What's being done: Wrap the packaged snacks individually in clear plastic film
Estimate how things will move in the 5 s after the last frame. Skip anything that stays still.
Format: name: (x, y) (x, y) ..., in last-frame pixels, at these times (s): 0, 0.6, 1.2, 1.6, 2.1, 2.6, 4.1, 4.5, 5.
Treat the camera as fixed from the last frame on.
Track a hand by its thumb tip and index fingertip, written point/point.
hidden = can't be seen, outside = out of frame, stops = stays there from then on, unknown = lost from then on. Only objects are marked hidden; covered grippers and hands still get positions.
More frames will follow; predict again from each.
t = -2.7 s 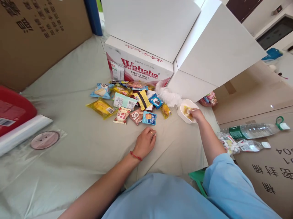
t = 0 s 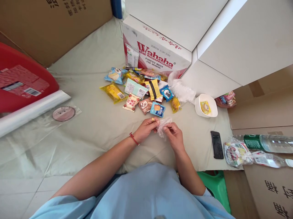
clear plastic film sheet: (163, 127) (160, 126) (165, 132) (169, 130) (168, 131) (167, 130) (175, 149) (183, 145) (186, 150)
left hand: (162, 121)/(157, 127) (158, 118)/(153, 122) (160, 119)/(156, 118) (152, 111)/(149, 112) (155, 113)/(149, 114) (151, 108)/(147, 114) (158, 126)/(155, 121) (148, 119)/(151, 115) (154, 140)/(159, 131)
right hand: (164, 127)/(165, 127) (166, 124)/(166, 125) (178, 129)/(178, 131) (197, 133)/(199, 135) (169, 140)/(171, 134) (165, 136)/(163, 137) (188, 133)/(187, 135) (188, 134)/(187, 137) (198, 134)/(198, 135)

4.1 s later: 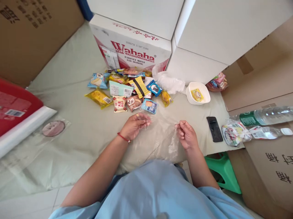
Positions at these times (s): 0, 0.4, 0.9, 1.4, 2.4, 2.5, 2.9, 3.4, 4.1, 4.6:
clear plastic film sheet: (159, 140) (174, 134) (177, 139) (173, 142) (173, 142) (173, 142) (167, 138) (173, 132) (174, 132) (168, 128)
small yellow cake packet: (166, 98) (166, 98) (166, 98) (169, 100) (158, 131) (157, 132) (164, 130) stops
left hand: (150, 122)/(147, 118) (135, 116)/(138, 112) (151, 136)/(154, 127) (152, 137)/(155, 127) (152, 136)/(155, 126) (150, 135)/(152, 125) (131, 157)/(143, 144) (143, 131)/(144, 132) (153, 126)/(152, 122) (140, 122)/(139, 125)
right hand: (180, 122)/(181, 125) (181, 124)/(182, 127) (194, 122)/(193, 124) (171, 105)/(171, 97) (163, 136)/(156, 128) (159, 140)/(155, 129) (177, 163)/(172, 151) (182, 133)/(180, 135) (162, 113)/(159, 104) (163, 112)/(163, 113)

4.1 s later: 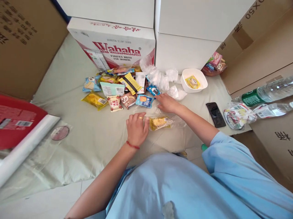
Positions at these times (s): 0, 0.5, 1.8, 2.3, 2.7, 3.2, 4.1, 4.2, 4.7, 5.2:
clear plastic film sheet: (166, 122) (160, 119) (160, 122) (164, 120) (153, 115) (199, 81) hidden hidden hidden (194, 83)
small yellow cake packet: (160, 123) (160, 123) (157, 118) (158, 118) (153, 117) (200, 81) (193, 84) (193, 84) (190, 85) (194, 84)
left hand: (149, 120)/(148, 116) (137, 118)/(136, 121) (160, 130)/(164, 122) (160, 129)/(164, 122) (144, 137)/(150, 134) (123, 147)/(126, 142) stops
right hand: (158, 106)/(154, 98) (158, 105)/(159, 106) (172, 124)/(167, 122) (170, 118)/(175, 120) (148, 122)/(152, 117) (199, 80)/(201, 78) (189, 87)/(191, 83) (192, 84)/(193, 82) (193, 85)/(191, 84) (198, 81)/(197, 79)

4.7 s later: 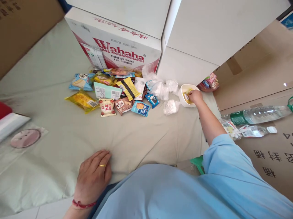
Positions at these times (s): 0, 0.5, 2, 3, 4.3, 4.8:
small yellow cake packet: (187, 98) (190, 97) (193, 94) stops
clear plastic film sheet: (171, 108) (171, 108) (171, 108) (173, 109) (143, 122) (150, 123)
left hand: (107, 160)/(112, 156) (107, 160)/(112, 155) (107, 160)/(113, 155) (112, 154)/(118, 151) (139, 116)/(138, 121) (144, 123)/(138, 117)
right hand: (189, 98)/(188, 97) (194, 95)/(193, 93) (194, 97)/(194, 91) (176, 113)/(174, 113) (142, 130)/(143, 125) (163, 115)/(164, 118)

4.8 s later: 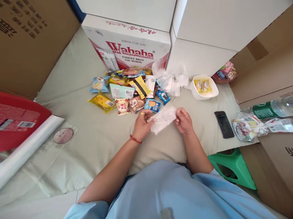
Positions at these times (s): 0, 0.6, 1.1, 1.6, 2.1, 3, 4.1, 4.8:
clear plastic film sheet: (163, 120) (154, 114) (159, 115) (162, 114) (171, 110) (165, 112) (167, 139) (160, 141)
left hand: (158, 120)/(151, 114) (149, 116)/(148, 117) (152, 118)/(149, 113) (154, 117)/(149, 112) (145, 112)/(142, 110) (145, 113)/(143, 111) (149, 128)/(144, 122) (152, 131)/(154, 127)
right hand: (176, 110)/(177, 114) (169, 114)/(170, 116) (168, 117)/(169, 118) (174, 116)/(175, 118) unknown

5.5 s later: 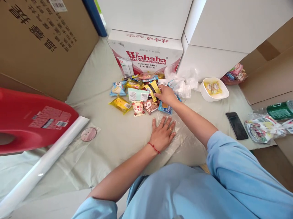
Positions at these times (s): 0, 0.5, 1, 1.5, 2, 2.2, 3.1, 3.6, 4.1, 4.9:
clear plastic film sheet: (181, 135) (181, 135) (181, 135) (181, 135) (181, 135) (181, 135) (181, 135) (181, 135) (181, 135) (179, 127)
yellow packet with black stripe: (153, 91) (183, 129) (179, 131) (179, 131) (179, 131) (179, 131) (185, 126) (172, 129) (181, 127) (181, 127)
cream and red snack packet: (139, 108) (139, 108) (139, 108) (133, 114) (186, 112) (181, 128) (189, 126) (176, 130) (184, 128) (184, 128)
left hand: (175, 132)/(176, 123) (172, 130)/(172, 120) (175, 134)/(172, 120) (177, 136)/(174, 125) (174, 133)/(172, 119) (173, 133)/(171, 119) (167, 133)/(164, 121) (165, 141)/(163, 127) (161, 162)/(168, 154) (148, 128)/(145, 126)
right hand: (155, 93)/(157, 90) (185, 126)/(181, 126) (159, 103)/(155, 102) (138, 110)/(135, 111) (190, 114)/(185, 113) (189, 130)/(185, 128) (187, 131)/(182, 122) (178, 133)/(171, 127) (200, 148)/(196, 141) (191, 114)/(187, 113)

